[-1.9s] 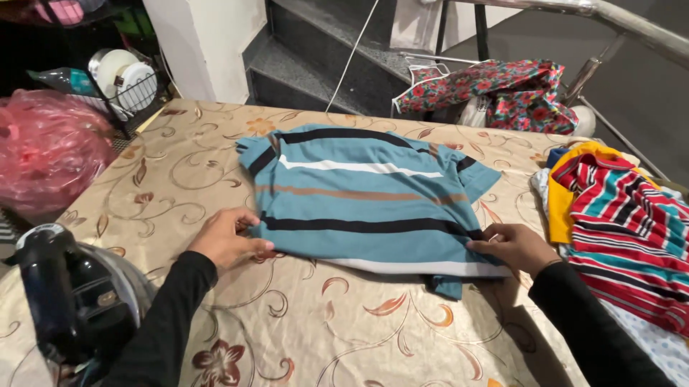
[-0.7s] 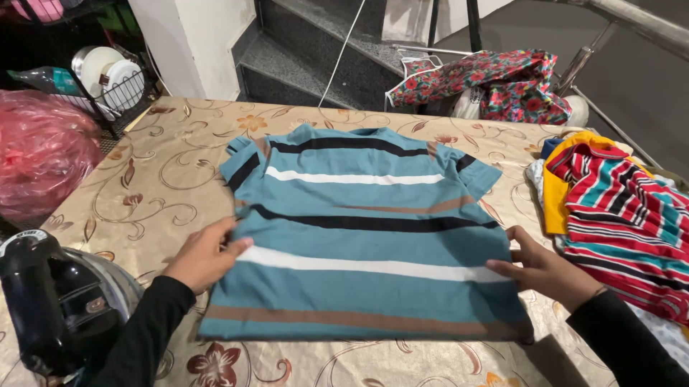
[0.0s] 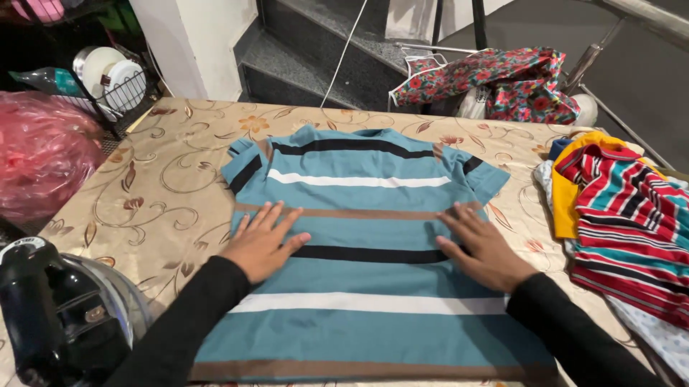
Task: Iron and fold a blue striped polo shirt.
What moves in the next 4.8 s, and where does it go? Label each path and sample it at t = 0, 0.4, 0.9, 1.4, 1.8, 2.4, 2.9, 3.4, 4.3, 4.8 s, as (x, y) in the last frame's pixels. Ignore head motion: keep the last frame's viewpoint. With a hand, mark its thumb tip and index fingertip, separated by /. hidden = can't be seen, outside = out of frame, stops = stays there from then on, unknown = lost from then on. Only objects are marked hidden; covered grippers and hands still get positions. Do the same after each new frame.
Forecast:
blue striped polo shirt: (364, 245) (362, 233) (370, 225) (372, 228) (368, 222) (364, 219) (355, 220) stops
black and chrome iron: (62, 312) (62, 312) (62, 312) (62, 312) (62, 312) (62, 312) (62, 312) (74, 345) (482, 263) (487, 255)
left hand: (304, 240)/(299, 212) (289, 216)/(273, 192) (247, 239)/(239, 232) (206, 201)/(210, 198) (246, 190)/(237, 179) (301, 257)/(277, 212) outside (50, 284)/(34, 241) (456, 212)/(454, 172) (439, 271)/(415, 200)
right hand: (444, 246)/(443, 214) (462, 215)/(484, 208) (522, 238)/(521, 251) (545, 211)/(532, 221) (497, 191)/(488, 192) (450, 261)/(453, 211) (85, 305)/(128, 276) (60, 332)/(109, 300) (486, 234)/(500, 240) (490, 223)/(513, 237)

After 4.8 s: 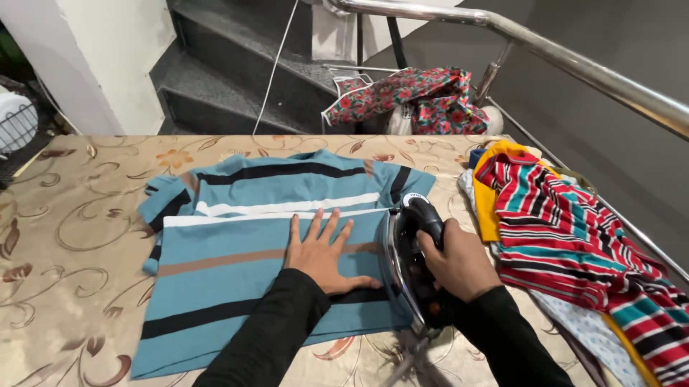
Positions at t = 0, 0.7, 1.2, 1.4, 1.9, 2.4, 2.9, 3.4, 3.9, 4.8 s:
black and chrome iron: (418, 267) (414, 272) (397, 280) (371, 257) (336, 253) (287, 262) (211, 248) (289, 258) (444, 283) outside
left hand: (375, 288)/(347, 217) (377, 296)/(347, 222) (326, 292)/(305, 229) (319, 297)/(298, 230) (270, 305)/(247, 233) (204, 325)/(172, 246) (160, 352)/(151, 231) (158, 356)/(167, 239) (149, 365)/(179, 251) (83, 328)/(45, 285)
right hand: (417, 234)/(440, 245) (412, 242)/(430, 243) (385, 258)/(403, 258) (365, 221)/(395, 218) (324, 218)/(354, 213) (267, 231)/(306, 224) (190, 222)/(237, 210) (280, 229)/(312, 214) (436, 241)/(470, 244) (73, 344)/(125, 331)

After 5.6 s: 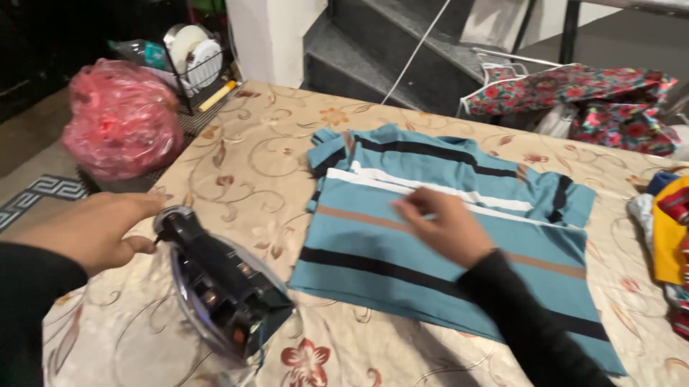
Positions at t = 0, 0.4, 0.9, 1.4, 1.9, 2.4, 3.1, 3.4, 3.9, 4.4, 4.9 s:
black and chrome iron: (226, 288) (226, 288) (226, 288) (226, 288) (214, 279) (249, 295) (526, 286) (527, 268) (574, 252) (536, 230) (534, 247)
left hand: (153, 239)/(163, 203) (351, 194)/(361, 183) (333, 217)/(339, 208) (322, 261)/(326, 256) (148, 238)/(161, 201) (213, 248)/(198, 195) (496, 242)/(491, 195) (455, 288)/(436, 218) (463, 291)/(438, 220) (447, 223)/(432, 175) (448, 228)/(429, 176)
right hand: (397, 210)/(404, 212) (536, 243)/(544, 222) (584, 301)/(557, 272) (543, 321)/(534, 301) (175, 303)/(233, 252) (236, 275)/(236, 252) (518, 262)/(509, 249) (526, 242)/(525, 232) (583, 230)/(593, 233) (543, 204)/(551, 210) (540, 221)/(552, 227)

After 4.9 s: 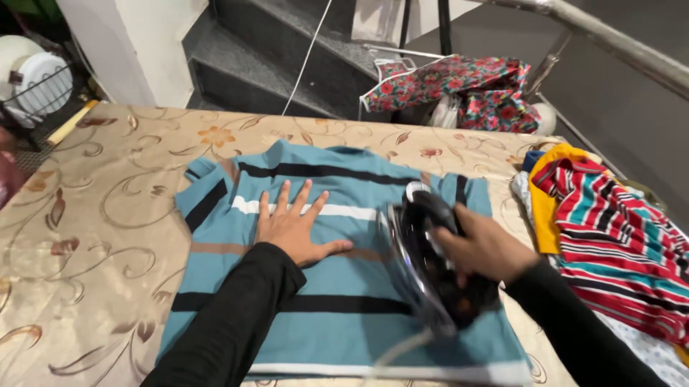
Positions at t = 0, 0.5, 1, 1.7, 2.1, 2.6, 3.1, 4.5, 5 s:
black and chrome iron: (433, 260) (399, 247) (400, 236) (401, 221) (398, 231) (374, 206) (344, 187) (323, 224) (265, 297)
left hand: (350, 249)/(324, 192) (309, 265)/(278, 197) (296, 214)/(257, 194) (322, 255)/(310, 184) (310, 269)/(308, 185) (281, 251)/(247, 193) (278, 261)/(233, 193) (226, 234)/(209, 196) (192, 356)/(188, 255)
right hand: (436, 229)/(449, 231) (395, 217)/(410, 209) (406, 210)/(412, 177) (414, 211)/(407, 182) (410, 218)/(402, 193) (378, 187)/(388, 170) (348, 169)/(355, 153) (324, 203)/(325, 186) (281, 270)/(282, 244)

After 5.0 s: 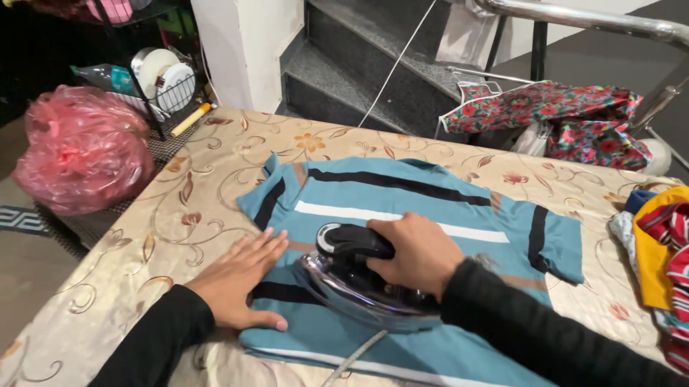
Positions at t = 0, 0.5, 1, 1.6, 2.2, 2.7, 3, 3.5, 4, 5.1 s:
black and chrome iron: (366, 279) (460, 324) (538, 336) (536, 303) (586, 348) (559, 353) (499, 310) (440, 234) (375, 314) (119, 361)
left hand: (283, 325)/(287, 239) (271, 351)/(284, 244) (351, 341)/(339, 288) outside (469, 379)/(463, 289) (373, 343)/(372, 266) (337, 335)/(323, 258) (330, 331)/(310, 254) (358, 273)/(326, 209) (22, 362)/(75, 301)
right hand: (371, 263)/(373, 240) (471, 315)/(461, 283) (553, 330)/(551, 287) (545, 282)/(547, 259) (583, 318)/(612, 311) (565, 337)/(561, 301) (506, 293)/(513, 274) (443, 213)/(460, 202) (360, 272)/(369, 280) (319, 324)/(320, 323)

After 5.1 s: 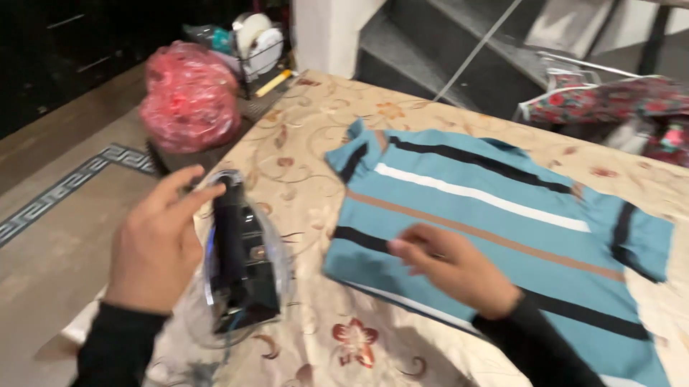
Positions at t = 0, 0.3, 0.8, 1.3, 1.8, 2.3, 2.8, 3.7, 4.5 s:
blue striped polo shirt: (484, 239) (484, 239) (504, 241) (508, 217) (513, 223) (532, 215) (531, 208) (499, 250) (522, 255)
left hand: (190, 224)/(228, 187) (359, 233)/(351, 227) (386, 196)/(370, 190) (369, 194)/(366, 174) (408, 255)/(418, 246) (462, 237)/(449, 192) (386, 208)/(439, 189) (402, 247)/(393, 217) (393, 310)/(389, 303)
right hand: (400, 248)/(396, 252) (579, 289)/(601, 295) (650, 274)/(650, 284) (639, 266)/(664, 278) (592, 349)/(586, 335) (655, 252)/(665, 239) (673, 288)/(654, 257) (600, 308)/(586, 282) outside

